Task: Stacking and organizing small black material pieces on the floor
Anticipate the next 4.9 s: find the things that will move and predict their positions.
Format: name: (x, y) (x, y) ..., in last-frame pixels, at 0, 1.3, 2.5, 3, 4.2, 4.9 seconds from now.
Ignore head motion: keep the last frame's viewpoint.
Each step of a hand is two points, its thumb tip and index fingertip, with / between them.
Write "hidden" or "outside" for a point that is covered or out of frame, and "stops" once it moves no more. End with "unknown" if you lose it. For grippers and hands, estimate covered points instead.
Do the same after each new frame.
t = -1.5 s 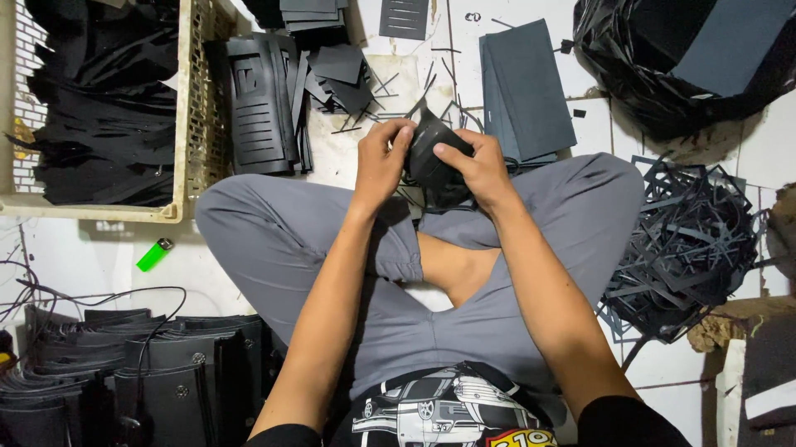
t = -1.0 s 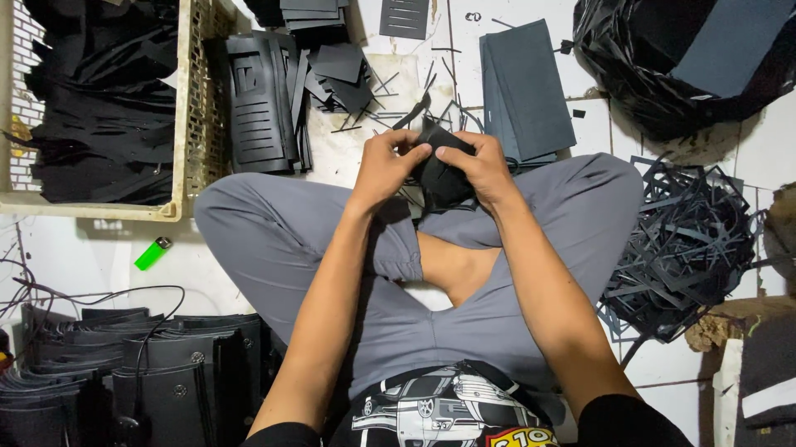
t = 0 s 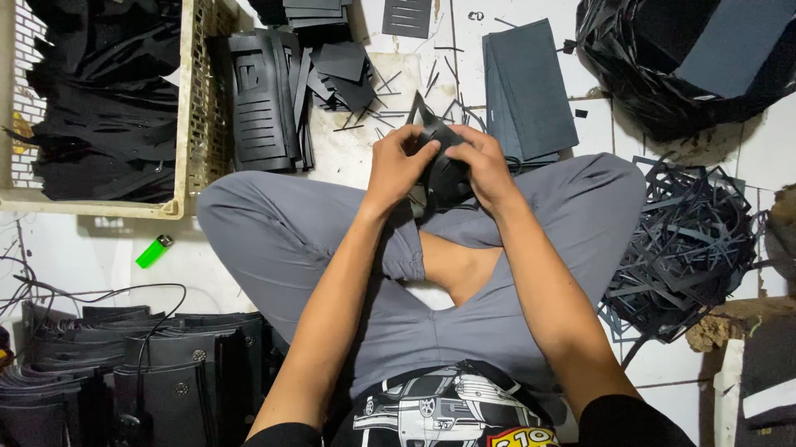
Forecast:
black slotted wallet panel: (439, 147) (411, 120) (443, 141) (443, 142) (426, 131) (441, 134)
left hand: (438, 145)/(431, 139) (414, 124)/(410, 119) (431, 142)/(430, 130) (427, 136)/(424, 122) (420, 125)/(409, 112) (436, 145)/(428, 130)
right hand: (448, 152)/(438, 135) (457, 125)/(446, 130) (444, 145)/(447, 154) (472, 141)/(461, 129) (468, 122)/(454, 119) (448, 147)/(448, 136)

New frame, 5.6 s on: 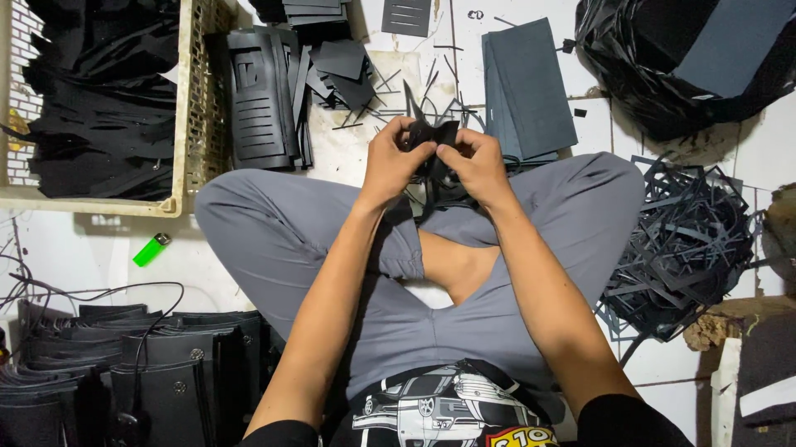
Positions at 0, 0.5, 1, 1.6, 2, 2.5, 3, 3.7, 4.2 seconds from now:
black slotted wallet panel: (432, 134) (434, 133) (437, 132) (424, 135) (369, 133) (245, 104) (275, 105) stops
bunch of thin black scrap strips: (443, 187) (443, 187) (443, 187) (443, 187) (443, 187) (443, 187) (426, 155) (443, 159) (727, 177)
left hand: (434, 147)/(423, 130) (432, 142)/(423, 125) (433, 136)/(419, 118) (392, 110)/(400, 99) (344, 109)/(332, 77) (194, 98)/(177, 79) (368, 129)/(361, 106) (442, 165)/(438, 155) (648, 181)/(640, 151)
right hand: (438, 149)/(446, 153) (446, 143)/(448, 142) (448, 139)/(449, 133) (439, 152)/(445, 135) (400, 167)/(393, 160) (286, 170)/(286, 164) (442, 173)/(456, 136) (434, 180)/(427, 146) (652, 186)/(671, 151)

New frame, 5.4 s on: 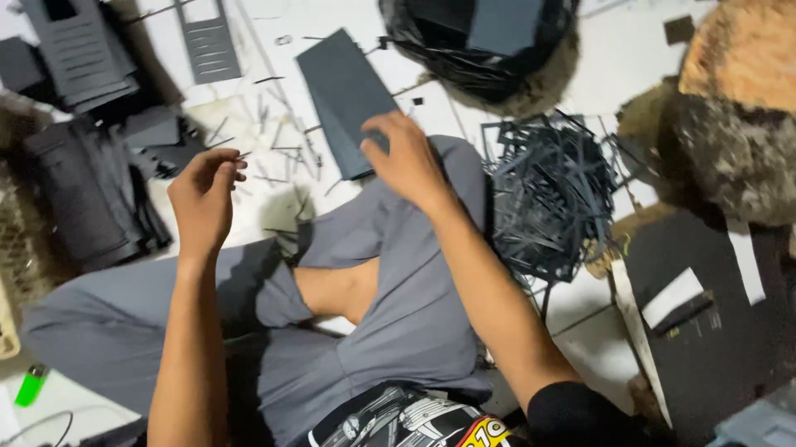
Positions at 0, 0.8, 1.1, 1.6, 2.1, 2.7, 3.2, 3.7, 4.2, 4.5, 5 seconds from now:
black slotted wallet panel with window: (351, 97) (376, 96) (376, 90) (277, 135) (287, 191) (302, 195) (312, 220) (310, 186) (298, 207) (296, 210) (302, 204)
small black rectangular cutout: hidden hidden hidden hidden (259, 166) (290, 136) (177, 150) (161, 135) stops
left hand: (229, 166)/(238, 156) (228, 176)/(233, 165) (231, 175)/(238, 163) (227, 149)/(270, 146) (233, 159)/(263, 175) (264, 172)/(288, 175) (273, 165)/(282, 165) (248, 159)/(278, 153) (274, 175)/(276, 179) (274, 178)/(277, 182) (257, 167)/(276, 172)
right hand: (367, 142)/(364, 129) (393, 121)/(408, 90) (397, 108)/(407, 75) (268, 180)/(255, 179) (265, 198)/(265, 147) (300, 141)/(307, 133) (177, 148)/(195, 136) (311, 145)/(308, 140) (285, 174)/(290, 169) (275, 165)/(276, 176) (287, 141)/(282, 133)

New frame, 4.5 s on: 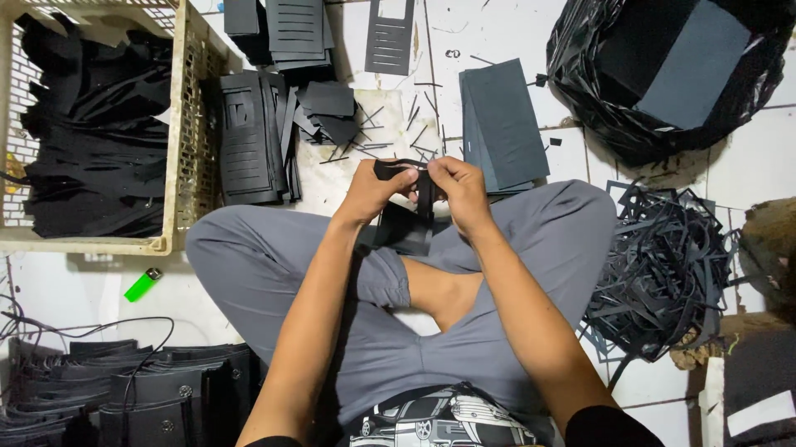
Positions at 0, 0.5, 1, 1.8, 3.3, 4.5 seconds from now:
black slotted wallet panel with window: (405, 206) (410, 203) (404, 207) (415, 213) (272, 143) (421, 162)
thin dark rectangular border trim: hidden (416, 142) (420, 170) (424, 156) (449, 190) (412, 148)
left hand: (418, 174)/(415, 178) (407, 159)/(413, 169) (404, 151)/(408, 175) (395, 155)/(396, 165) (253, 149)/(260, 153) (397, 158)/(404, 168)
right hand: (426, 164)/(422, 174) (452, 149)/(444, 140) (416, 176)/(413, 184) (416, 190)/(412, 191) (435, 216)/(436, 217) (432, 157)/(433, 166)

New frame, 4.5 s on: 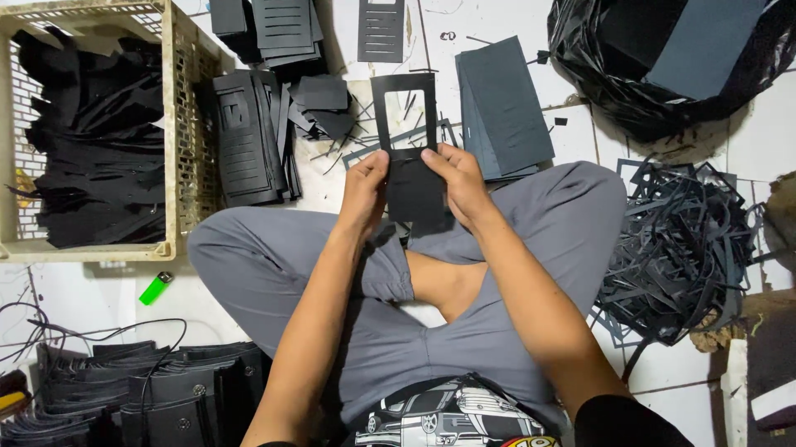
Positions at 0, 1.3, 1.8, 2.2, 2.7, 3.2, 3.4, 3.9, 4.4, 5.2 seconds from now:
left hand: (386, 153)/(395, 163) (409, 164)/(406, 164) (399, 153)/(395, 150) (399, 163)/(400, 151) (402, 165)/(404, 148) (406, 162)/(398, 149) (412, 163)/(402, 148) (411, 161)/(399, 139) (413, 162)/(402, 146) (402, 157)/(403, 163)
right hand: (423, 150)/(424, 159) (413, 170)/(415, 174) (420, 159)/(418, 152) (423, 161)/(422, 155) (423, 154)/(423, 144) (413, 165)/(417, 170) (420, 166)/(422, 172) (422, 155)/(419, 156) (410, 167)/(416, 171) (407, 173)/(411, 170)

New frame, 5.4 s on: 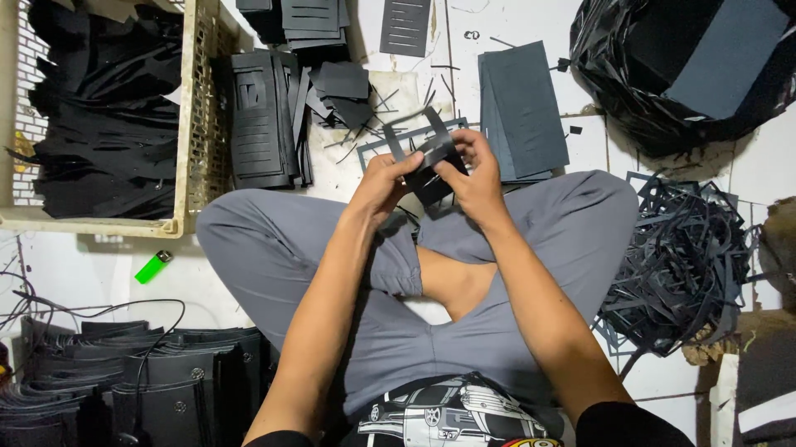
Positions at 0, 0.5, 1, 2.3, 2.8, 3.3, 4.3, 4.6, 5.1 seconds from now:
black slotted wallet panel with window: (425, 158) (418, 143) (414, 142) (415, 144) (415, 149) (409, 149) (419, 151) (420, 152) (419, 145)
right hand: (434, 162)/(452, 137) (437, 158)/(436, 166) (426, 153)/(428, 159) (438, 149)/(447, 144) (441, 154)/(439, 155) (428, 162)/(426, 163) (433, 165)/(439, 165) (434, 161)/(440, 166) (436, 157)/(440, 151)

